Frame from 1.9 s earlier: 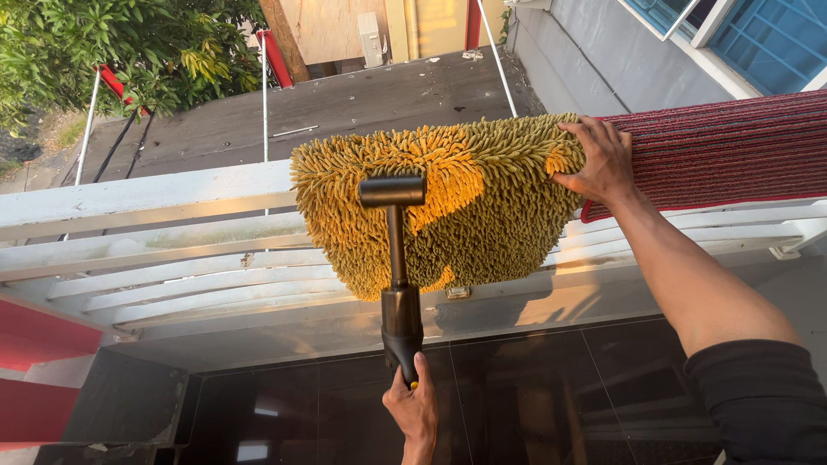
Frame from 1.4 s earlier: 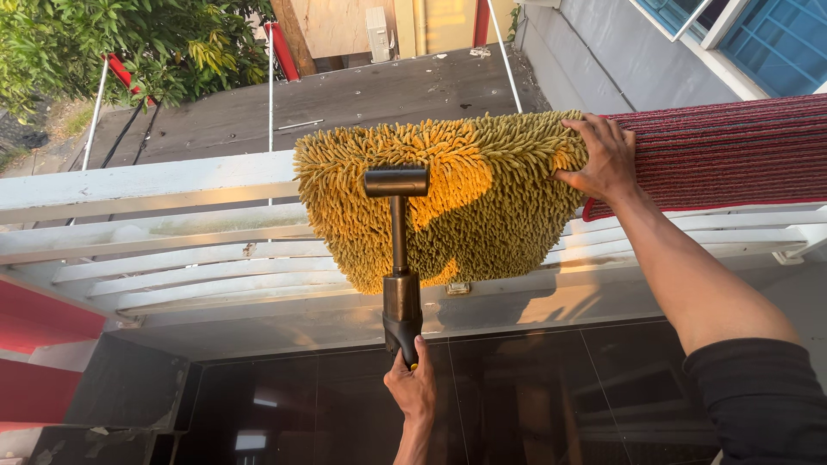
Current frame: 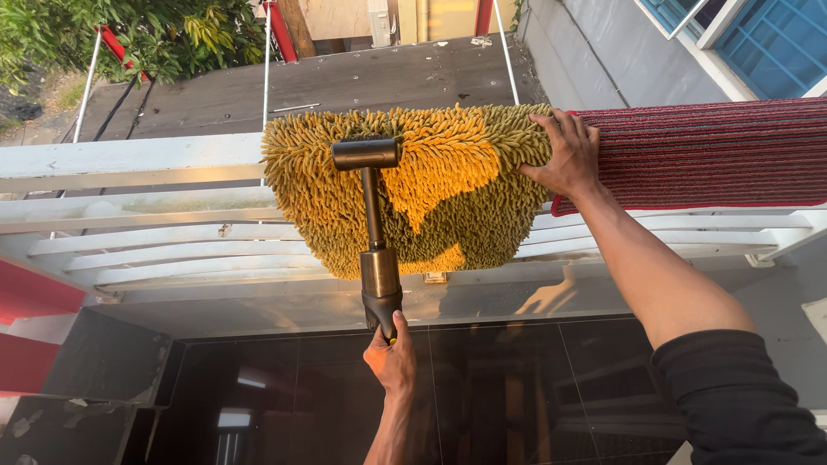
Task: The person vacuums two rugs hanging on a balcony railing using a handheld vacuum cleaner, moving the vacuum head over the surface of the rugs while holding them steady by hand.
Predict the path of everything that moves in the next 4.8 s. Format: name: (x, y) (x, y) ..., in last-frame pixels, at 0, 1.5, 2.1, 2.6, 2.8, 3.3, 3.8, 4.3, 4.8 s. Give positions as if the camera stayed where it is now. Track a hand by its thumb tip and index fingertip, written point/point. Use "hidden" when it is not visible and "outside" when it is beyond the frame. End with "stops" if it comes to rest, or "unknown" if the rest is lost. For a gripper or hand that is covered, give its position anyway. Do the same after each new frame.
black handheld vacuum cleaner: (379, 261) (398, 263) (405, 285) (421, 240) (421, 249) (419, 277) (431, 259) (438, 264) (449, 268)
left hand: (398, 312)/(407, 325) (416, 314)/(424, 334) (422, 338)/(432, 356) (437, 294)/(443, 310) (437, 304)/(443, 318) (438, 327)/(444, 348) (450, 316)/(456, 334) (457, 316)/(464, 333) (468, 324)/(476, 343)
right hand: (523, 173)/(534, 117) (531, 140)/(534, 115) (533, 135)/(533, 114) (531, 134)/(532, 113) (532, 136)/(533, 113) (528, 136)/(530, 113) (534, 128)/(526, 112) (541, 123)/(525, 109) (546, 121)/(525, 109)

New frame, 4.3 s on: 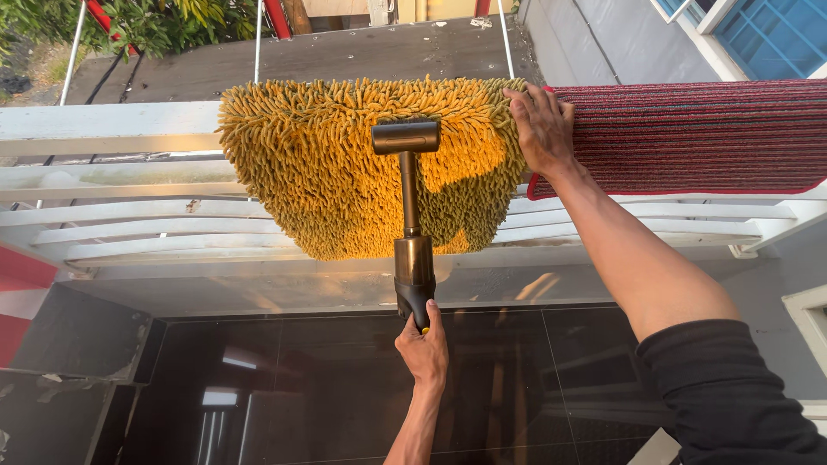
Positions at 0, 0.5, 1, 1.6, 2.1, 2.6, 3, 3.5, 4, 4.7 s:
black handheld vacuum cleaner: (413, 248) (424, 252) (434, 227) (431, 258) (445, 234) (446, 255) (457, 250) (466, 232) (464, 255) (478, 241)
left hand: (431, 301)/(438, 318) (441, 309)/(449, 328) (448, 283)/(452, 305) (447, 310)/(452, 331) (458, 294)/(460, 310) (460, 308)/(463, 324) (469, 309)/(471, 324) (479, 290)/(482, 306) (476, 309)/(478, 321) (492, 300)/(494, 316)
right hand: (521, 103)/(508, 89) (526, 101)/(507, 89) (530, 98)/(507, 88) (528, 99)/(508, 86) (525, 101)/(515, 80) (527, 101)/(511, 83) (534, 98)/(509, 89) (539, 95)/(517, 79) stops

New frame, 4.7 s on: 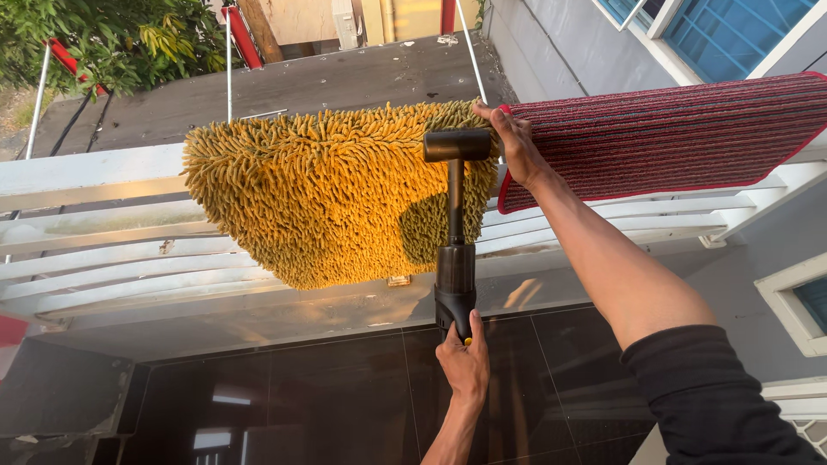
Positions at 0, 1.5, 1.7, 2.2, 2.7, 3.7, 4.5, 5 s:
black handheld vacuum cleaner: (456, 256) (462, 259) (456, 269) (462, 233) (469, 245) (445, 247) (445, 272) (436, 251)
left hand: (474, 314)/(478, 329) (478, 316)/(479, 333) (470, 323)/(470, 337) (474, 293)/(471, 308) (487, 303)/(491, 322) (460, 303)/(461, 313) (461, 328)/(464, 349) (455, 308)/(458, 324)
right hand: (500, 109)/(473, 108) (514, 106)/(475, 103) (512, 104)/(472, 114) (509, 106)/(485, 92) (499, 119)/(487, 90) (494, 114)/(482, 99) stops

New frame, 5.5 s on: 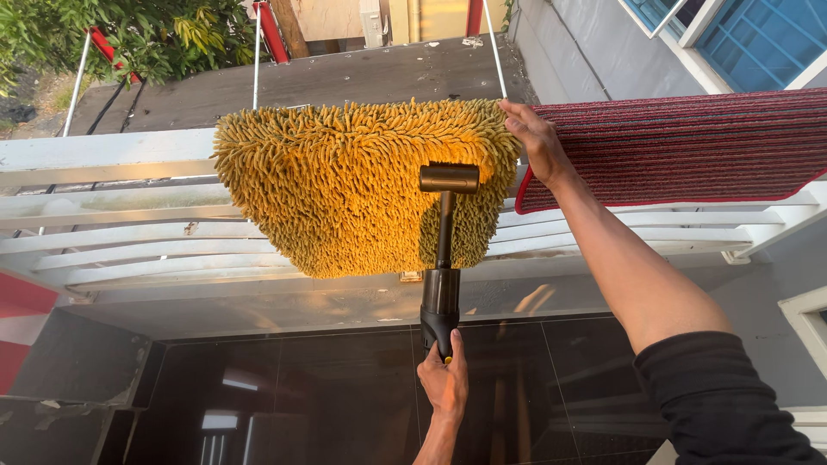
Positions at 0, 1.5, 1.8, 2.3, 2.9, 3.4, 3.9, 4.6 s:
black handheld vacuum cleaner: (442, 278) (430, 270) (424, 245) (419, 268) (415, 268) (407, 259) (410, 289) (387, 249)
left hand: (456, 331)/(462, 352) (444, 325)/(449, 347) (441, 302)/(446, 320) (433, 321)/(440, 341) (431, 324)/(439, 345) (424, 312)/(431, 331) (426, 341)/(436, 362) (405, 300)/(412, 310)

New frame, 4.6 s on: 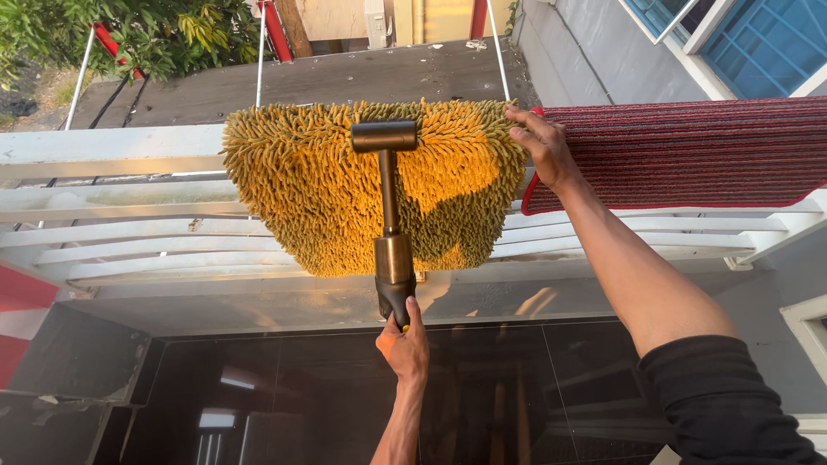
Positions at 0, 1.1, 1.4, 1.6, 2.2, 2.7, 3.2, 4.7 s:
black handheld vacuum cleaner: (393, 247) (387, 253) (381, 256) (382, 263) (377, 277) (360, 252) (362, 278) (341, 284)
left hand: (411, 298)/(417, 308) (408, 309)/(416, 325) (401, 307)/(412, 324) (400, 313)/(409, 330) (396, 327)/(405, 343) (378, 302)/(387, 318) (380, 324)/(388, 347) (356, 334)/(359, 350)
right hand: (514, 132)/(507, 112) (513, 134)/(507, 116) (512, 138)/(507, 116) (512, 137)/(507, 117) (511, 136)/(507, 114) (514, 138)/(508, 117) (514, 140)/(509, 115) (490, 155)/(508, 122)

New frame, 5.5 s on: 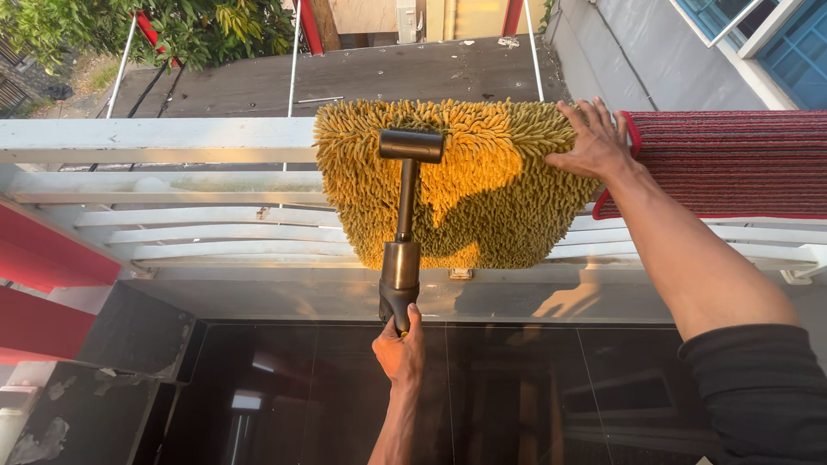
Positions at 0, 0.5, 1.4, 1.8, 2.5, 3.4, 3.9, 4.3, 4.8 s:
black handheld vacuum cleaner: (402, 252) (395, 273) (393, 266) (390, 276) (378, 252) (360, 244) (363, 263) (364, 279) (341, 244)
left hand: (412, 305)/(413, 320) (404, 325)/(403, 341) (401, 317)/(403, 331) (398, 329)/(403, 344) (389, 301)/(396, 322) (374, 299)/(383, 318) (376, 312)/(383, 333) (377, 328)/(384, 350) (359, 297)/(369, 314)

